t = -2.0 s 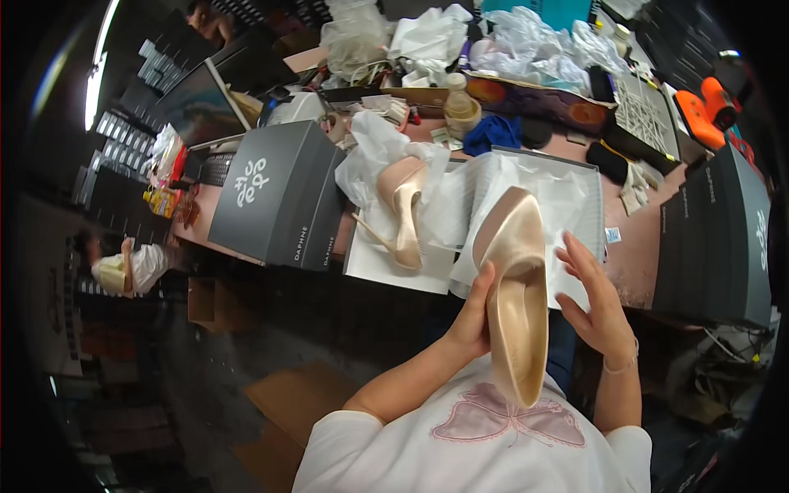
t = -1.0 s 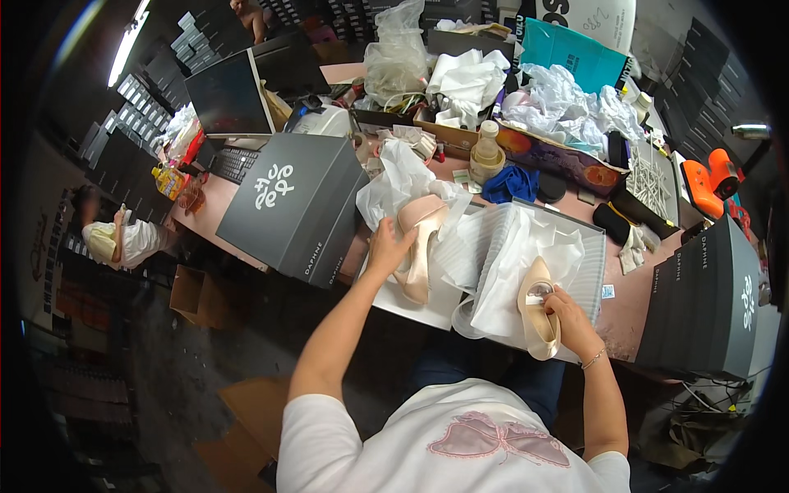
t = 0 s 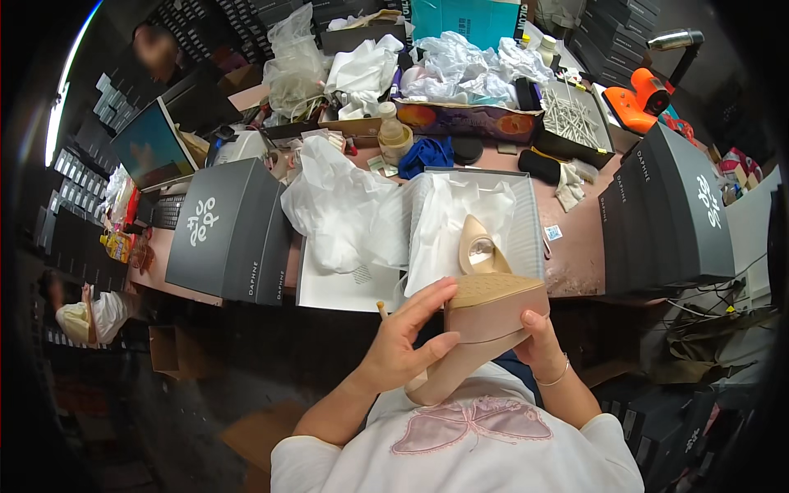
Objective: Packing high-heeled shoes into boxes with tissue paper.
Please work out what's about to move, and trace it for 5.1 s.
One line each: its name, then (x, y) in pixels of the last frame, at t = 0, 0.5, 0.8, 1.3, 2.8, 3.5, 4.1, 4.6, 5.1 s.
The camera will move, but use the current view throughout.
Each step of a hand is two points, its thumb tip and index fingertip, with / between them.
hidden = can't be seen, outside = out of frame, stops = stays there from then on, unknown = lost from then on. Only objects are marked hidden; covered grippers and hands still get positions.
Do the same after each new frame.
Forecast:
champagne satin high-heeled shoe: (478, 333) (481, 321) (477, 323) (470, 325) (463, 327) (436, 279) (389, 283) (406, 309) (408, 313)
left hand: (453, 335)/(450, 287) (453, 298)/(460, 281) (443, 300)/(453, 287) (438, 302)/(450, 288) (433, 305)/(443, 292) (416, 267)/(401, 232) (360, 273)/(358, 252) (359, 301)/(368, 282) (364, 311)/(370, 289)
right hand: (526, 313)/(497, 281) (514, 305)/(490, 285) (509, 309)/(486, 290) (502, 310)/(482, 291) (495, 312)/(477, 292) (491, 238)/(464, 214) (431, 365)/(422, 310) (453, 393)/(436, 347) (453, 404)/(438, 353)

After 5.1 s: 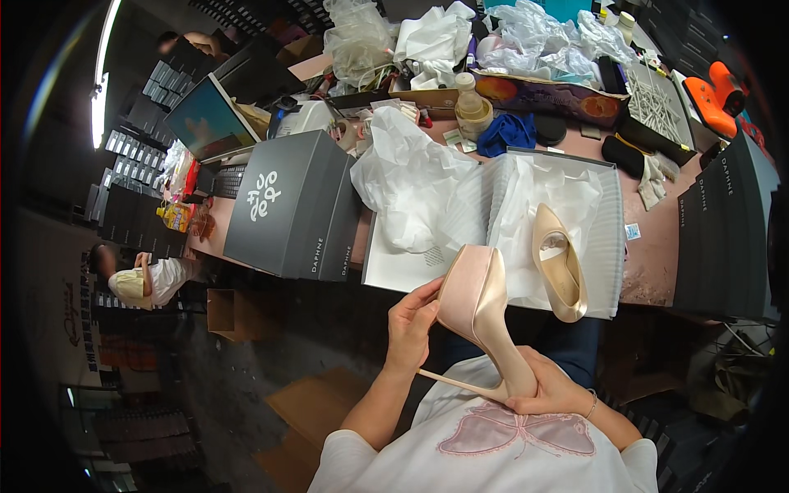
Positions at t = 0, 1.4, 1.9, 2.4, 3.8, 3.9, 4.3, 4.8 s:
champagne satin high-heeled shoe: (483, 318) (451, 329) (507, 332) (482, 336) (489, 318) (491, 320) (450, 366) (455, 408)
small off-white cleaning cloth: (653, 179) (653, 179) (656, 175) (580, 168) (513, 103) (504, 109) (484, 120) (545, 380)
left hand: (434, 302)/(442, 278) (447, 291)/(475, 279) (508, 267)/(537, 289) (484, 272)/(517, 291) (491, 279)/(517, 280) (491, 282)/(517, 282) (470, 313)/(493, 309) (489, 381)/(509, 359)
right hand: (509, 410)/(503, 353) (610, 266)/(601, 256) (650, 193)/(650, 194) (564, 132)/(563, 128) (507, 78)/(515, 68) (492, 86)/(497, 73) (467, 98)/(469, 96) (539, 373)/(539, 368)

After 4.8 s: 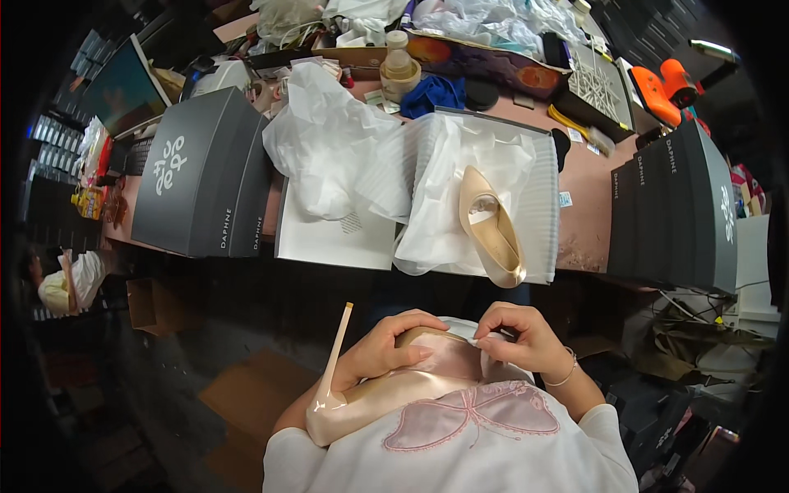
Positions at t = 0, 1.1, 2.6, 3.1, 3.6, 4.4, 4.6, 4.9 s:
champagne satin high-heeled shoe: (394, 388) (388, 400) (397, 384) (395, 394) (399, 374) (352, 251) (366, 231) (575, 221)
small off-white cleaning cloth: (491, 351) (468, 352) (487, 344) (462, 340) (525, 339) (570, 138) stops
left hand: (426, 356)/(444, 330) (444, 368)/(456, 337) (431, 347)/(446, 330) (437, 361)/(445, 335) (420, 334)/(438, 311) (342, 218)/(335, 197) (313, 203)/(348, 181) (441, 230)/(448, 190)
right hand: (482, 343)/(480, 338) (468, 350)/(467, 338) (481, 333)/(484, 329) (457, 346)/(457, 336) (520, 329)/(522, 325) (437, 356)/(420, 270) (399, 381)/(394, 288) (600, 341)/(610, 289)

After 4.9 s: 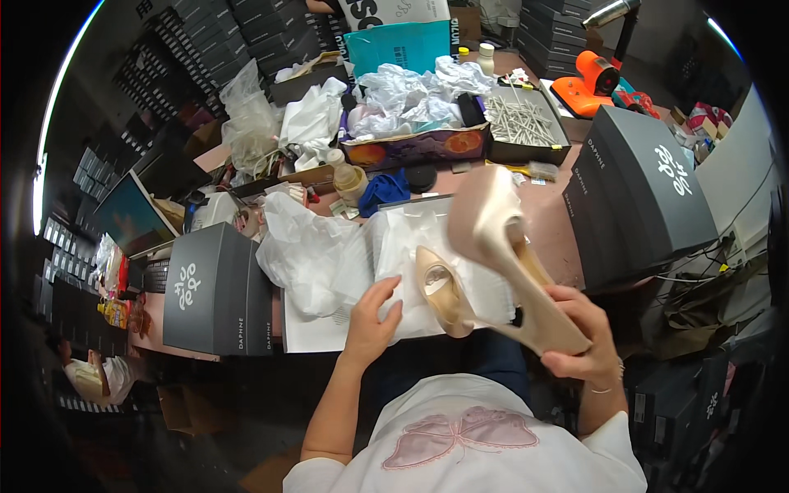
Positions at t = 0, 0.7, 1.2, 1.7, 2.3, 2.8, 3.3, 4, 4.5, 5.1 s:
champagne satin high-heeled shoe: (443, 291) (444, 289) (430, 292) (395, 311) (441, 275) (412, 273) (374, 315) (360, 327) stops
champagne satin high-heeled shoe: (512, 261) (549, 248) (545, 267) (499, 278) (451, 265) stops
small pink thread snips: (512, 252) (512, 252) (512, 252) (512, 252) (512, 252) (508, 247) (530, 262) (433, 372) (430, 379) (445, 357)
left hand: (398, 306)/(395, 273) (440, 288)/(447, 289) (402, 305)/(428, 310) (379, 328)/(397, 333) (385, 321)/(410, 268) (396, 286)/(410, 266) (348, 330)/(377, 279) (336, 354)/(363, 294) stops
right hand: (545, 357)/(541, 310) (569, 255)/(563, 243) (597, 301)/(568, 264) (557, 309)/(517, 276) (514, 308)/(466, 274) (509, 255)/(513, 241) (535, 269)/(527, 267) (439, 385)/(433, 356) (437, 391)/(429, 368) (456, 367)/(447, 347)

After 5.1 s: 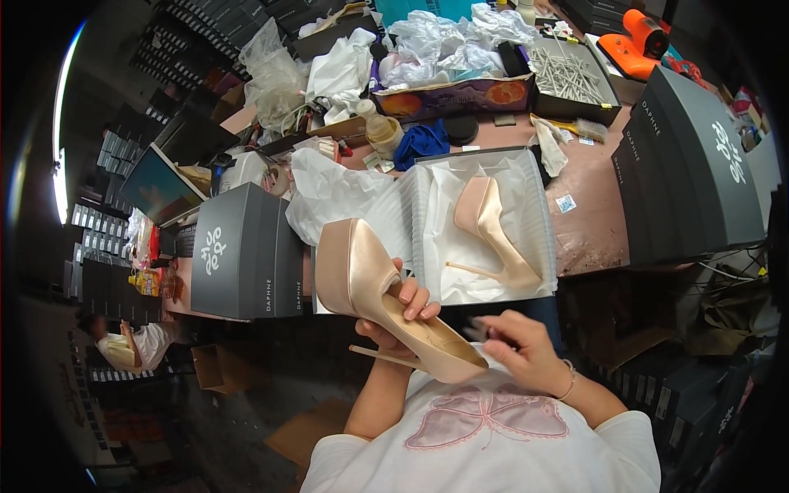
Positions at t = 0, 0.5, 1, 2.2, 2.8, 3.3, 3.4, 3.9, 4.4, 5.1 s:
champagne satin high-heeled shoe: (388, 302) (389, 282) (385, 286) (576, 194) (548, 261) (421, 369) (439, 342) (432, 295) (429, 270) (601, 229)
small pink thread snips: (478, 330) (581, 204) (584, 212) (584, 212) (584, 212) (584, 212) (584, 212) (584, 212) (584, 212) hidden
white translucent tissue bag: (330, 195) (330, 195) (330, 195) (401, 95) (373, 225) (346, 280) (371, 258) (402, 220) (414, 213) (585, 232)
left hand: (358, 327)/(395, 260) (355, 273)/(394, 248) (382, 279)/(400, 259) (448, 201)/(465, 181) (359, 288)/(349, 265) (402, 275)/(409, 265) (413, 304)/(421, 282) (363, 247)/(347, 237) (495, 317)/(519, 304) (487, 257)/(470, 237)
right hand: (488, 343)/(481, 320) (578, 203)/(585, 192) (468, 326)/(452, 289) (601, 258)/(546, 238) (579, 273)/(537, 264) (507, 341)/(483, 313) (471, 306)/(459, 290) (498, 251)/(465, 260) (495, 265)/(463, 242) (578, 241)/(584, 230)

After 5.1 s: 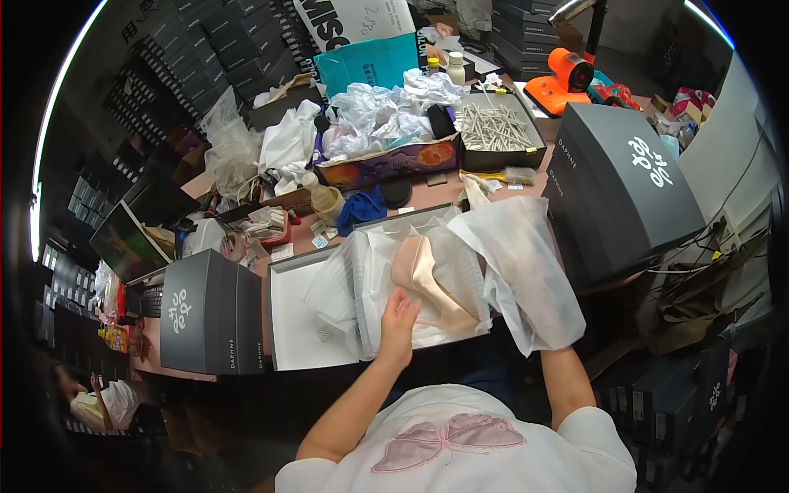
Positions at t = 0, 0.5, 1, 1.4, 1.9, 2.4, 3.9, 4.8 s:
champagne satin high-heeled shoe: (429, 285) (406, 278) (540, 279) (534, 283) (555, 293) (539, 292) (417, 308) (443, 265)
white translucent tissue bag: (524, 271) (526, 273) (529, 251) stops
white translucent tissue bag: (415, 281) (415, 281) (415, 281) (417, 276) (486, 189) (364, 122) (306, 277) (418, 263)
left hand: (426, 306)/(410, 290) (397, 291)/(404, 276) (431, 301)/(433, 277) (426, 230)/(423, 233) (461, 251)/(422, 252) (401, 200)/(368, 193) (353, 322)/(385, 270) (477, 398)/(514, 371)
right hand: (516, 281)/(521, 270) (543, 350)/(541, 350) (530, 340)/(537, 305) (547, 331)/(525, 300) (573, 318)/(535, 293) (580, 356)/(528, 317) (467, 299)/(428, 301) (422, 295)/(427, 259)

